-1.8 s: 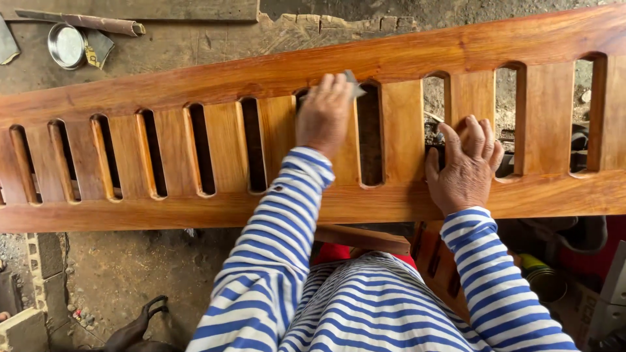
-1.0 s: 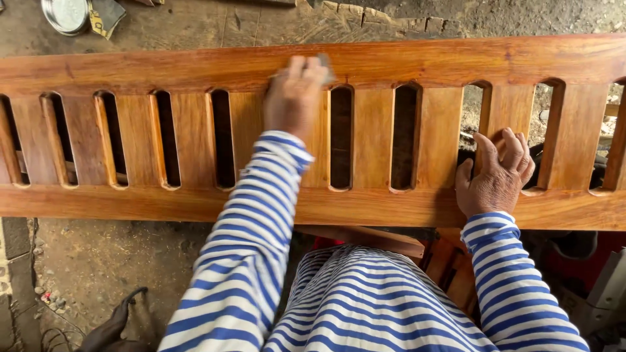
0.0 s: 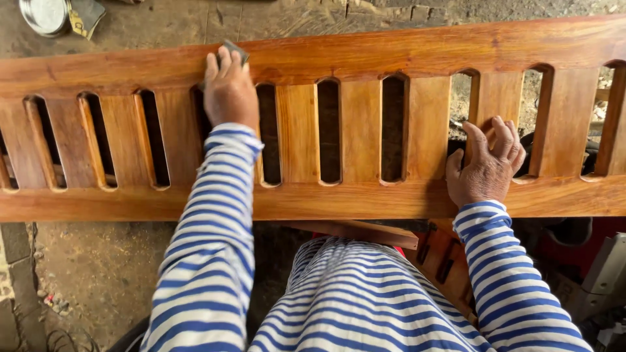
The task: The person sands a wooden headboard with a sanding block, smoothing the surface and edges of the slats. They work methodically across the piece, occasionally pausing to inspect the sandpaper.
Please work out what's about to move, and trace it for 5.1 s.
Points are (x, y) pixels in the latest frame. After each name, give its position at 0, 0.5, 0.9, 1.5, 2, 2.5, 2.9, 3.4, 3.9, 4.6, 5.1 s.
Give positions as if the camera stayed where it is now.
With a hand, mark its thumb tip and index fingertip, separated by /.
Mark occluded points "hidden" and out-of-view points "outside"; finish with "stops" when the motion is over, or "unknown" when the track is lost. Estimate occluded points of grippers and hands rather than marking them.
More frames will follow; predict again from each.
gray sandpaper pad: (231, 57) (332, 53) (253, 46) (240, 55) (322, 62) (348, 69) (359, 71) (380, 147) (269, 208) (294, 205) (273, 212)
left hand: (246, 67)/(236, 53) (352, 57)/(361, 59) (278, 47)/(282, 39) (258, 68)/(253, 51) (336, 75)/(333, 67) (361, 84)/(358, 71) (376, 86)/(371, 65) (387, 158)/(400, 142) (277, 217)/(285, 209) (309, 210)/(317, 199) (291, 218)/(292, 201)
right hand: (461, 154)/(464, 127) (462, 153)/(461, 125) (462, 154)/(464, 127) (463, 158)/(461, 130) (462, 160)/(460, 130) (462, 161)/(460, 129) (462, 160)/(461, 130) (453, 161)/(449, 149) (442, 176)/(444, 177) (445, 181)/(447, 180) (447, 182)/(448, 177)

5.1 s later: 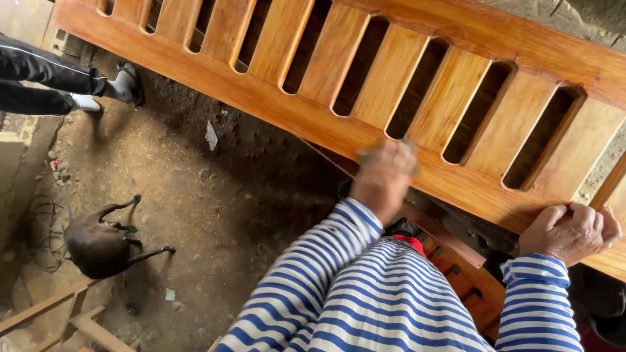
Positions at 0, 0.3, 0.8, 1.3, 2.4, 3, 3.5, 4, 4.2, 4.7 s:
gray sandpaper pad: (389, 158) (322, 124) (343, 148) (202, 70) (518, 216) (590, 256) (552, 234) outside (568, 239) outside
left hand: (407, 171)/(416, 155) (334, 136)/(342, 124) (359, 160)/(364, 142) (219, 75)/(213, 60) (521, 235)/(546, 228) (584, 246)/(584, 246) (491, 155)/(505, 136) (487, 165)/(496, 141) stops
right hand: (565, 212)/(566, 209) (568, 206)/(572, 206) (578, 195)/(565, 218) (577, 202)/(569, 209) (566, 244)/(568, 229) (577, 255)/(605, 240) (528, 241)/(540, 222) outside (541, 240)/(552, 226) outside

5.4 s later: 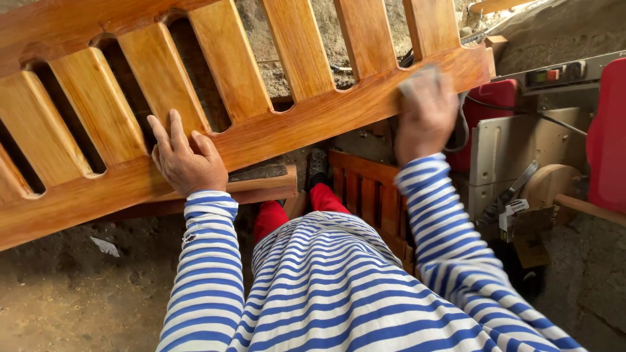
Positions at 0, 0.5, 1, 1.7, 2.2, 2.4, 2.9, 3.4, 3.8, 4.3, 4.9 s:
gray sandpaper pad: (423, 83) (406, 83) (290, 139) (356, 121) outside (373, 40) outside (329, 94) outside (310, 75) (301, 58)
right hand: (408, 86)/(404, 80) (394, 86)/(390, 82) (273, 155)/(268, 144) (340, 135)/(338, 124) outside (361, 57)/(358, 41) outside (317, 113)/(310, 102) (271, 15)/(268, 7) (302, 93)/(296, 80) (292, 76)/(287, 63)

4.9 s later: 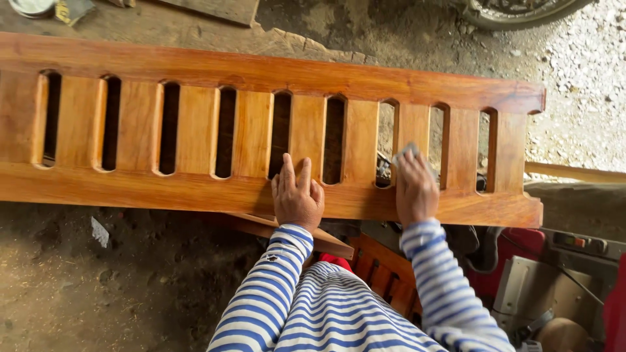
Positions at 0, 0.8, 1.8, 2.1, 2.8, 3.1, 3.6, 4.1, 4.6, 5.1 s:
gray sandpaper pad: (411, 157) (354, 173) (362, 103) (338, 179) (308, 100) (293, 182) (319, 109) (303, 145) (284, 177) (296, 219)
left hand: (311, 182)/(308, 159) (312, 183)/(308, 160) (315, 182)/(310, 160) (309, 185)/(303, 159) (246, 177)/(236, 151) (246, 179)/(237, 150) (250, 184)/(243, 154) (251, 186)/(242, 155) (248, 185)/(239, 155) (269, 212)/(269, 188)
right hand: (397, 166)/(397, 156) (346, 184)/(343, 177) (354, 116)/(355, 106) (332, 193)/(329, 184) (296, 109)/(297, 101) (279, 193)/(279, 181) (310, 121)/(311, 111) (295, 155)/(296, 147) (268, 187)/(267, 178) (311, 207)/(304, 208)

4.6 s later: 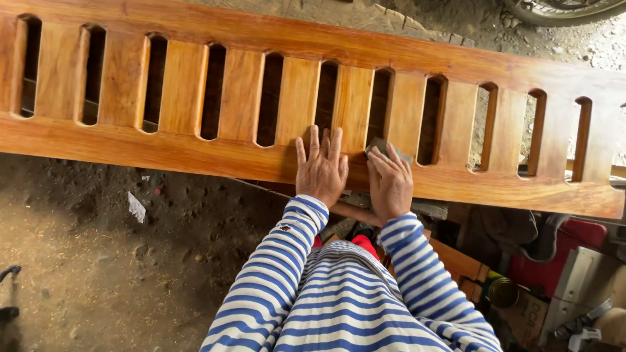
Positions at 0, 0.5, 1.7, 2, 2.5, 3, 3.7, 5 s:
gray sandpaper pad: (386, 153) (391, 195) (351, 88) (349, 143) (352, 112) (349, 130) (341, 141) (388, 79)
slatted wooden headboard: (241, 97) (241, 97) (241, 97) (241, 97) (241, 97) (241, 97) (241, 97) (307, 111)
left hand: (345, 160)/(340, 129) (385, 184)/(375, 162) (368, 102)/(363, 81) (363, 159)/(363, 138) (365, 129)/(366, 106) (366, 146)/(363, 122) (355, 158)/(355, 135) (390, 93)/(393, 78)
right hand: (368, 162)/(366, 154) (408, 184)/(400, 186) (436, 146)/(452, 125) (434, 150)/(452, 125) (430, 152)/(463, 125) (430, 163)/(457, 144) (443, 201)/(479, 193) (571, 169)/(567, 186)

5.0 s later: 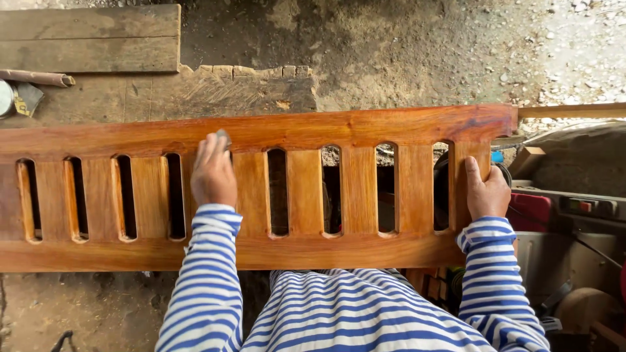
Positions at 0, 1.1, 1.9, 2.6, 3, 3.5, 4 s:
gray sandpaper pad: (218, 142) (317, 135) (277, 120) (415, 128) (393, 125) (395, 125) (438, 133)
slatted wooden headboard: (150, 198) (170, 182) (169, 176) (218, 181) (221, 177) (223, 177) (225, 165)
left hand: (227, 153)/(224, 139) (329, 151)/(336, 139) (291, 135)/(293, 119) (418, 148)/(435, 137) (400, 145)/(414, 134) (401, 145)/(416, 132) (440, 153)/(459, 142)
right hand: (468, 158)/(479, 173) (467, 161)/(477, 180) (468, 162)/(478, 177) (473, 160)/(477, 175) (473, 160)/(479, 174) (499, 166)/(489, 167) (501, 165)/(492, 162)

